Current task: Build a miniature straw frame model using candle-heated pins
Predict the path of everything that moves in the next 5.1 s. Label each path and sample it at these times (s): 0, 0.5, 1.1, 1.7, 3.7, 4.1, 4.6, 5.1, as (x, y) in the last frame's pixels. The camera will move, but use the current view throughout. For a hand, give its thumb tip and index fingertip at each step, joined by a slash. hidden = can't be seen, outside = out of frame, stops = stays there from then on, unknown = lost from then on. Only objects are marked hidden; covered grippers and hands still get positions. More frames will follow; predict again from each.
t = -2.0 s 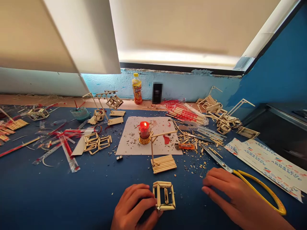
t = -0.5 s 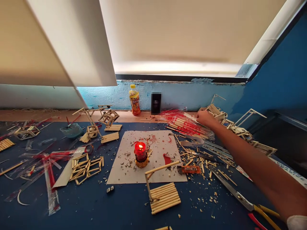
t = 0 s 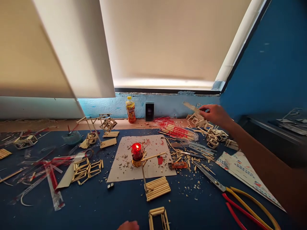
flattened cardboard thread spool: (194, 109) (230, 174) (228, 132) (226, 106) (291, 168) (239, 147) (223, 178) (206, 210)
right hand: (197, 113)/(198, 112) (254, 181)/(236, 175) (247, 158)/(242, 169) (234, 119)/(229, 117) (289, 164)/(262, 178) (241, 164)/(230, 163) (197, 184)/(200, 198) (218, 186)/(208, 188)

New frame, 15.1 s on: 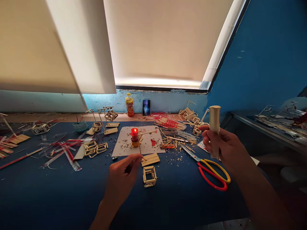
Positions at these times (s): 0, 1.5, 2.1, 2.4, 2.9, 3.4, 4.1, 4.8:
flattened cardboard thread spool: (215, 132) (195, 142) (194, 145) (206, 149) (215, 142) (206, 149) (209, 155) (206, 157)
left hand: (141, 158)/(143, 159) (164, 156)/(168, 157) (164, 153)/(165, 155) (165, 155)/(167, 158) (157, 154)/(158, 157) (146, 154)/(149, 157) (148, 151)/(151, 157) (156, 154)/(157, 160)
right hand: (205, 131)/(201, 132) (192, 149)/(195, 140) (194, 146)/(187, 142) (206, 140)/(197, 141) (214, 130)/(207, 131) (199, 149)/(200, 139) (198, 144)/(195, 146) (200, 139)/(191, 136)

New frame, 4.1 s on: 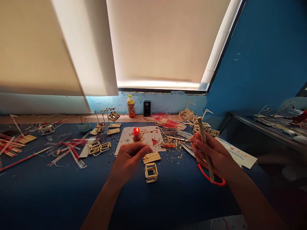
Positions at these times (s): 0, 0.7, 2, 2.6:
flattened cardboard thread spool: (206, 149) (203, 151) (187, 169) (179, 159)
left hand: (150, 146)/(152, 152) (157, 149)/(158, 155) (194, 176)/(195, 165) (179, 160)/(182, 177)
right hand: (196, 140)/(193, 142) (198, 134)/(189, 133) (184, 150)/(176, 156) (193, 153)/(181, 145)

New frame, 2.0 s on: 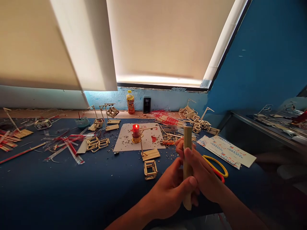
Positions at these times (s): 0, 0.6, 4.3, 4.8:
flattened cardboard thread spool: (188, 167) (180, 158) (218, 101) (171, 112)
left hand: (195, 175)/(196, 164) (180, 158)/(182, 175) (162, 152)/(166, 172) (146, 135)/(149, 151)
right hand: (186, 148)/(176, 155) (194, 152)/(181, 143) (209, 98)/(205, 101) (168, 111)/(169, 109)

